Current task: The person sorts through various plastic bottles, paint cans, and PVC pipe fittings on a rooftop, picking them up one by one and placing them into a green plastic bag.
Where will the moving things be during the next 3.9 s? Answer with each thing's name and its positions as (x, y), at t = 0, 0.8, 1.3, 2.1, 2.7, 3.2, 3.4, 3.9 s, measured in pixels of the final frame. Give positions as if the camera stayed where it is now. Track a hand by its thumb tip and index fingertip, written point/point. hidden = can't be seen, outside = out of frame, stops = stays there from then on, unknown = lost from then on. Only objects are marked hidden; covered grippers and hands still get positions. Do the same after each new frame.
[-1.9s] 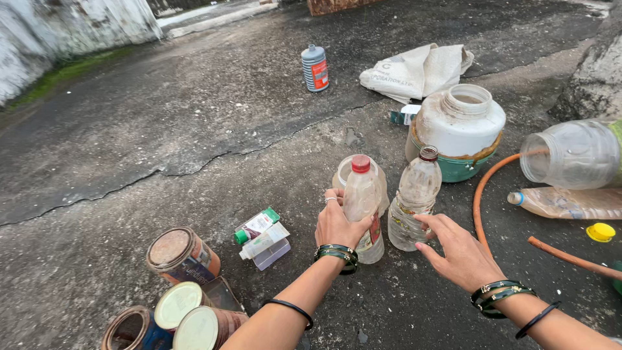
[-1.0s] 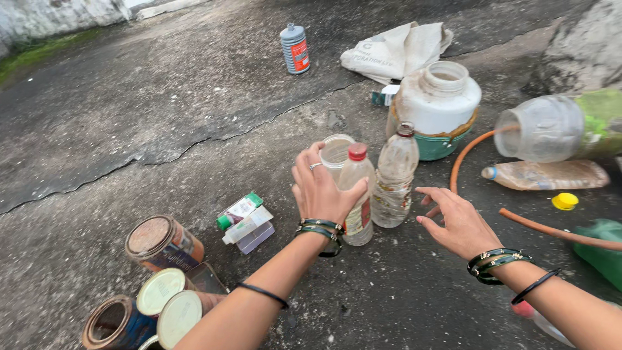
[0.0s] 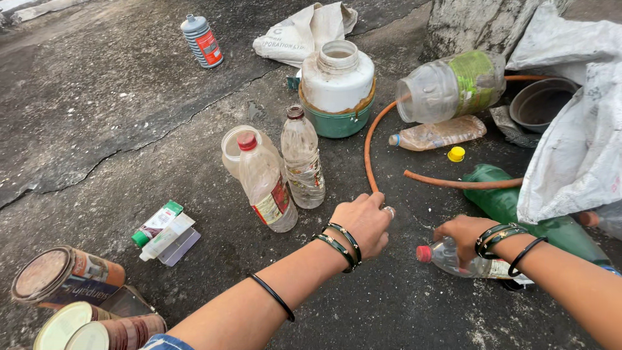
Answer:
wide clear bottle with red cap: (474, 262) (344, 189) (307, 192) (307, 204) (312, 212) stops
left hand: (379, 235)/(381, 221) (333, 195)/(311, 140) (288, 176)/(267, 137) (279, 168)/(268, 129) (290, 159)/(281, 118) (299, 147)/(291, 106) (320, 135)/(324, 102) (492, 158)/(500, 142)
right hand: (468, 270)/(437, 243) (346, 182)/(339, 143) (305, 190)/(314, 154) (296, 203)/(304, 155) (303, 213)/(312, 160) (326, 185)/(332, 149) (360, 157)/(358, 133) (482, 190)/(485, 177)

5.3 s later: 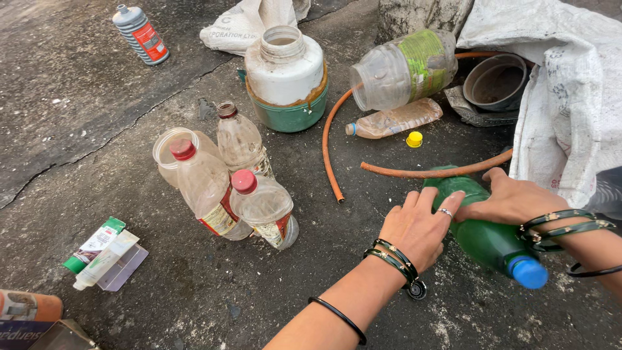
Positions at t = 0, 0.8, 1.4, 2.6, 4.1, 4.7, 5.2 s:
green bottle with blue cap: (483, 226) (359, 88) outside (254, 138) (279, 134) stops
left hand: (433, 240)/(459, 193) (350, 133)/(380, 44) (164, 17)/outside (201, 133)/(180, 81) (355, 137)/(363, 130) (354, 166)/(340, 131) (363, 172)/(356, 137)
right hand: (461, 218)/(497, 179) (377, 128)/outside outside (245, 141)/(262, 98) (398, 116)/(399, 104) (381, 164)/(374, 151) (385, 141)/(376, 131)

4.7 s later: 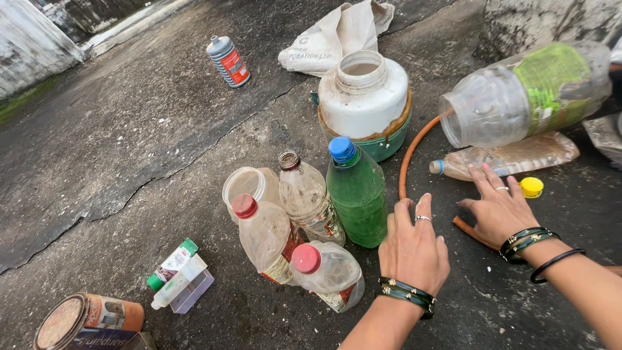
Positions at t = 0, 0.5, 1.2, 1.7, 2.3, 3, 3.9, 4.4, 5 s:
flattened brown-stained bottle: (507, 157) (501, 161) (483, 155) (390, 194) (162, 159) (191, 238) (237, 249) (239, 244) (238, 239)
left hand: (440, 241)/(423, 195) (453, 254)/(446, 206) (411, 211)/(383, 134) (267, 147)/(199, 89) (33, 121)/outside (150, 231)/(143, 221) (220, 263)/(203, 254) (221, 256)/(189, 228) (187, 185)/(154, 139)
right hand: (473, 224)/(463, 205) (482, 198)/(469, 183) (494, 127)/(509, 93) (383, 78)/(395, 20) (188, 124)/(207, 69) (185, 231)/(189, 181) (218, 234)/(218, 186) (238, 244)/(239, 192) (299, 202)/(295, 157)

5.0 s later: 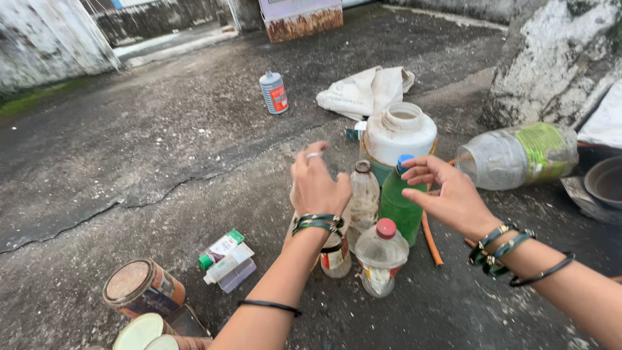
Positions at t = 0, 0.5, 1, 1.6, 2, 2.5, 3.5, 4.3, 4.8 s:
large clear jar with green label: (517, 156) (517, 156) (517, 156) (517, 156) (517, 156) (514, 161) (520, 205) (271, 66) (216, 169)
left hand: (338, 174)/(324, 144) (439, 181)/(440, 156) (485, 187)/(479, 170) (462, 186)/(464, 177) (467, 188)/(467, 181) (465, 197)/(466, 192) (452, 186)/(457, 168) (274, 117)/(222, 51) (206, 187)/(177, 164)
right hand: (407, 194)/(405, 167) (456, 196)/(454, 173) (482, 190)/(480, 168) (487, 203)/(480, 187) (482, 199)/(464, 185) (484, 189)/(484, 187) (558, 147)/(553, 137) (284, 68)/(266, 66) (245, 181)/(211, 161)

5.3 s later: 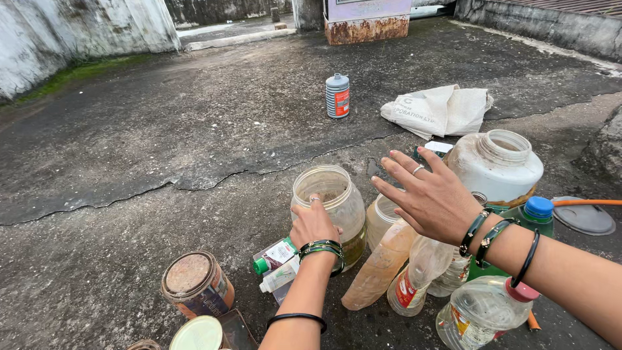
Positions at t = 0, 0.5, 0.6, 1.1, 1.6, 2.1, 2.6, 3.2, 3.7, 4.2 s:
left hand: (338, 230)/(312, 199) (345, 223)/(319, 197) (349, 217)/(319, 186) (551, 187)/(520, 137) outside outside outside outside outside outside
right hand: (400, 212)/(372, 177) (414, 212)/(396, 171) (428, 202)/(421, 158) outside outside outside outside outside outside outside

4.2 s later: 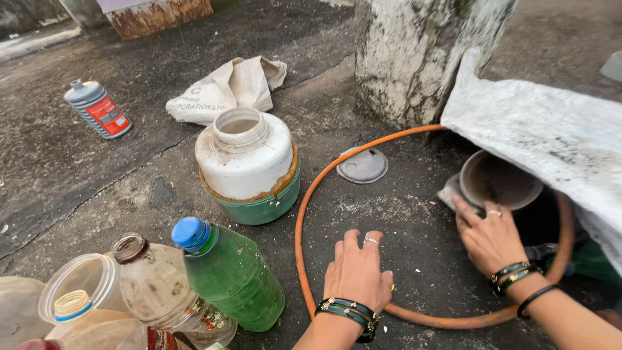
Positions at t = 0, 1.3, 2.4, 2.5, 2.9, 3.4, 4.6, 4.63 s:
grey PVC elbow fitting: (501, 182) (529, 232) (466, 301) (468, 325) (320, 313) outside outside outside
left hand: (387, 279)/(375, 234) outside/(470, 329) (448, 311)/(471, 302) (430, 316)/(461, 310) outside unknown
right hand: (469, 231)/(461, 218) outside/(604, 278) (578, 298)/(567, 236) (532, 266)/(524, 229) (373, 256)/(356, 262) outside outside outside

